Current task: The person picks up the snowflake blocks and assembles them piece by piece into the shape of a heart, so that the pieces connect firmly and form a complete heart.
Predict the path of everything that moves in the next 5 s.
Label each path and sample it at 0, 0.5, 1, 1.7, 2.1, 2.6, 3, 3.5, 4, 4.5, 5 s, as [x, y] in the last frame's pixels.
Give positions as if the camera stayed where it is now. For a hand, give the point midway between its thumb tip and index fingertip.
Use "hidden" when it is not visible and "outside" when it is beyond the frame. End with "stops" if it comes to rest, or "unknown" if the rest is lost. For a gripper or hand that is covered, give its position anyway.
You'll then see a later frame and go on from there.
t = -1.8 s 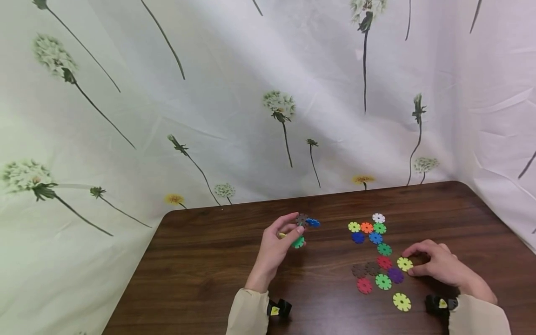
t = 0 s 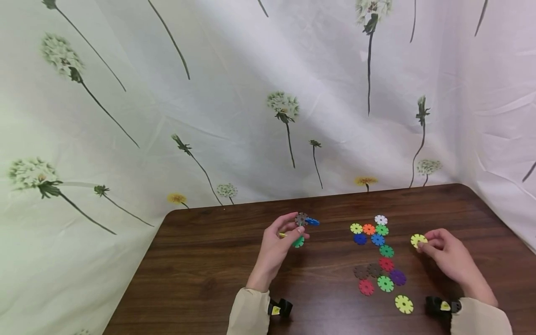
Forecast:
yellow snowflake block: [419, 241] [400, 220] [371, 216] [339, 222] [330, 224] [327, 225] stops
right hand: [410, 240] [391, 219] [361, 215] [329, 222] [322, 223] [319, 223] [318, 225] [318, 224] [318, 223] [319, 221] [332, 217]

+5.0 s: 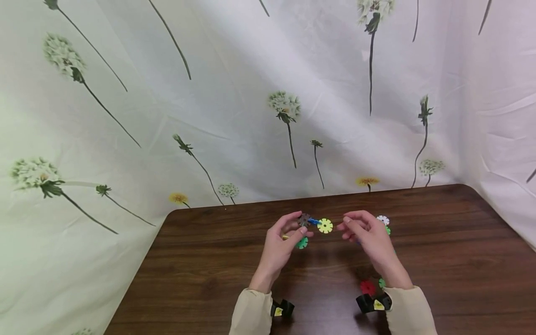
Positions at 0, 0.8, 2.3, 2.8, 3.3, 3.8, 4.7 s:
red snowflake block: [390, 265] [390, 265] [388, 263] [386, 262] [387, 262] [389, 260] [398, 240]
right hand: [333, 217] [390, 221] [374, 262] [372, 261] [373, 261] [375, 260] [382, 242]

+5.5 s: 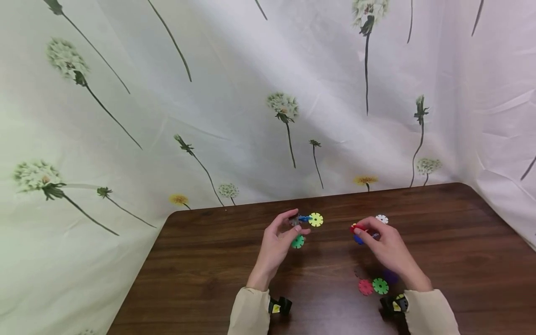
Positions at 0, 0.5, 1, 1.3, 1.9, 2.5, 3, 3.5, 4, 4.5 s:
multicolored snowflake block assembly: [300, 228] [301, 229] [303, 231] [302, 234] [299, 237] [299, 238] [299, 238] [300, 237] [303, 241] [306, 245]
red snowflake block: [357, 227] [331, 232] [331, 230] [330, 229] [326, 231] stops
left hand: [289, 218] [291, 219] [295, 222] [296, 223] [297, 225] stops
right hand: [343, 230] [317, 233] [316, 232] [315, 231] stops

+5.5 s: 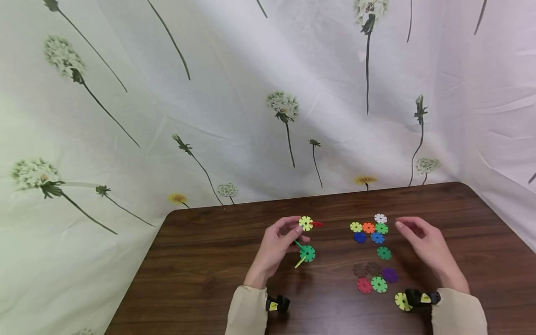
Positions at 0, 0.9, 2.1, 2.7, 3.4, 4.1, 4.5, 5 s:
green snowflake block: [384, 253] [384, 253] [387, 253] [392, 246] [376, 229] [343, 231] [335, 232] [331, 230]
right hand: [386, 222] [373, 251] [376, 253] [382, 245] [366, 227] [334, 229] [325, 229] [323, 228]

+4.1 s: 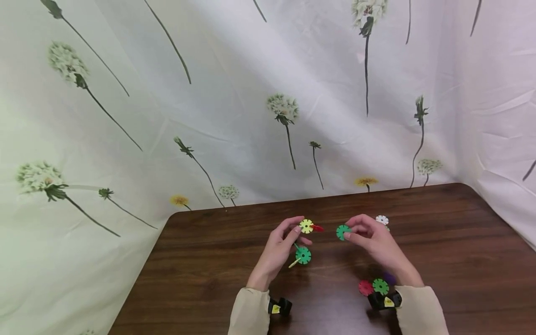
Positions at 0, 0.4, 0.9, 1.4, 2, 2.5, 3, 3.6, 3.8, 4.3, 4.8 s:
green snowflake block: [343, 233] [335, 233] [331, 232] [330, 231] [331, 233] [330, 230] [331, 230] [330, 231] [330, 230] stops
right hand: [335, 231] [326, 231] [323, 229] [321, 229] [322, 231] [322, 228] [322, 227] [328, 224] [341, 220] [376, 223] [368, 245]

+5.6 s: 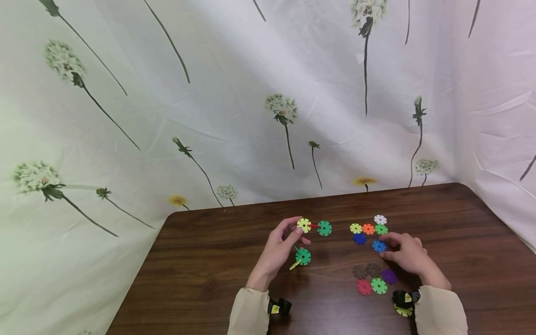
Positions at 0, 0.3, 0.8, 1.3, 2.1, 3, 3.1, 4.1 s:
light blue snowflake block: [379, 246] [380, 248] [383, 246] [384, 244] [366, 228] [336, 232] stops
right hand: [368, 247] [369, 248] [374, 246] [376, 244] [357, 231] [328, 233] [327, 233] [324, 236]

